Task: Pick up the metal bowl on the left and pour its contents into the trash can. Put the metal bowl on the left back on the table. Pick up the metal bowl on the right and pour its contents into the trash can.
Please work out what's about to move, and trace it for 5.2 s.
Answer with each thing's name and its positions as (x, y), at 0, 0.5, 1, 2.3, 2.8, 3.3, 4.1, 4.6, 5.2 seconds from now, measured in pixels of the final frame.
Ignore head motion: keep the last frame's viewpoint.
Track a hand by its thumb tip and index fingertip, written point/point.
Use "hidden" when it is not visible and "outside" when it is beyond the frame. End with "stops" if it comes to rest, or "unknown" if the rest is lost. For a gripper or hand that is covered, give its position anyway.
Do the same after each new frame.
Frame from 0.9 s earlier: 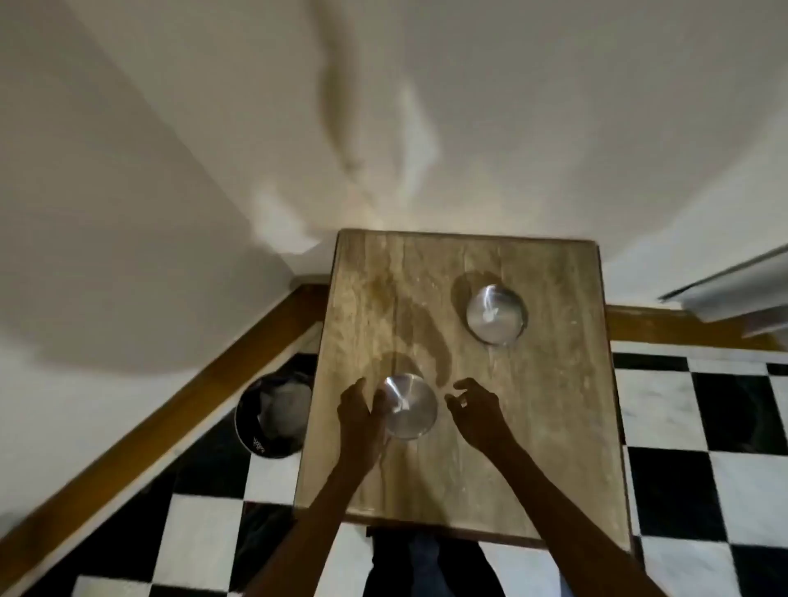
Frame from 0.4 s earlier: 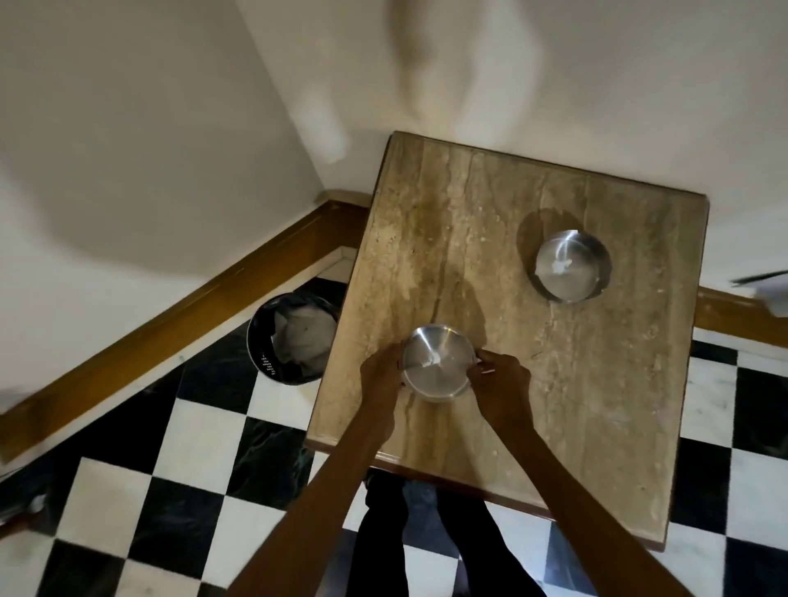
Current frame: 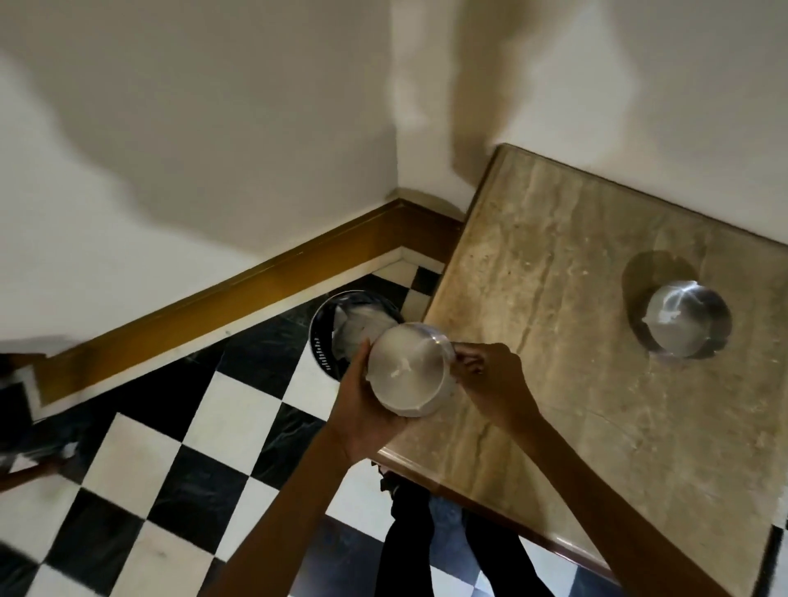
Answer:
round metal bowl: (410, 368) (342, 325) (352, 329) (355, 326) (529, 326) (593, 262) (595, 248) stops
round metal bowl: (687, 319) (687, 319) (687, 319) (687, 319) (687, 319) (687, 319) (682, 320) (665, 343) (378, 345)
left hand: (378, 339)/(417, 346) (366, 339)/(338, 317) (370, 356)/(337, 303) (377, 343)/(347, 304) (497, 297)/(520, 307) (581, 242)/(574, 243) (658, 308)/(663, 303) (638, 331)/(646, 342) (356, 326)/(385, 325)
right hand: (446, 357)/(441, 362) (356, 310)/(357, 292) (336, 377)/(339, 322) (378, 327)/(383, 295) (571, 312)/(561, 299) (625, 282)/(623, 275) (728, 339)/(732, 333) (707, 361)/(711, 344) (424, 340)/(413, 329)

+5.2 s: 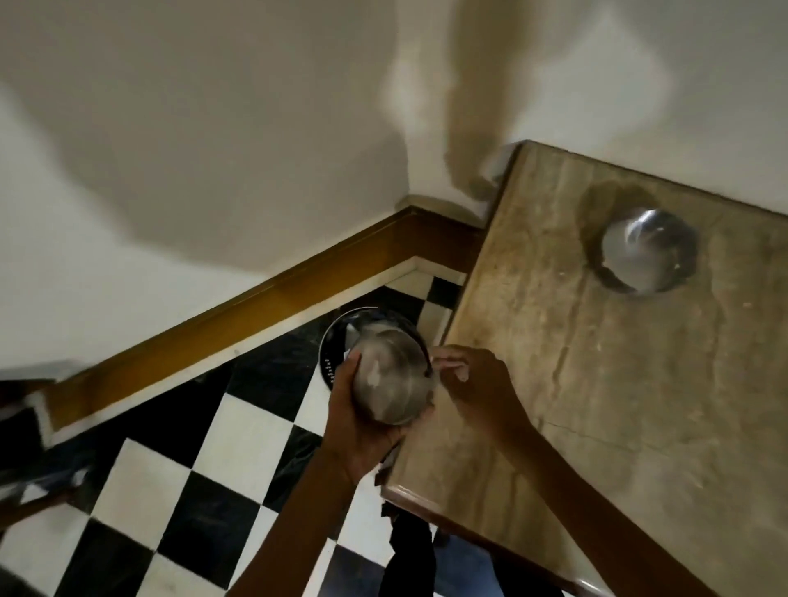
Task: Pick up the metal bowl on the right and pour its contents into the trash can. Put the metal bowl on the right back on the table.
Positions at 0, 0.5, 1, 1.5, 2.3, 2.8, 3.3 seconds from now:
round metal bowl: (392, 373) (368, 363) (360, 345) (369, 347) (388, 348) (608, 386) (724, 324)
left hand: (366, 354)/(399, 350) (390, 380)/(358, 322) (385, 379)/(351, 310) (388, 375)/(354, 312) (351, 323)/(380, 317) (561, 349)/(580, 366) (694, 311)/(701, 314)
right hand: (444, 367)/(431, 353) (344, 392)/(353, 330) (346, 408)/(349, 339) (350, 416)/(351, 349) (429, 352)/(430, 322) (661, 408)/(652, 378) outside/(772, 339)

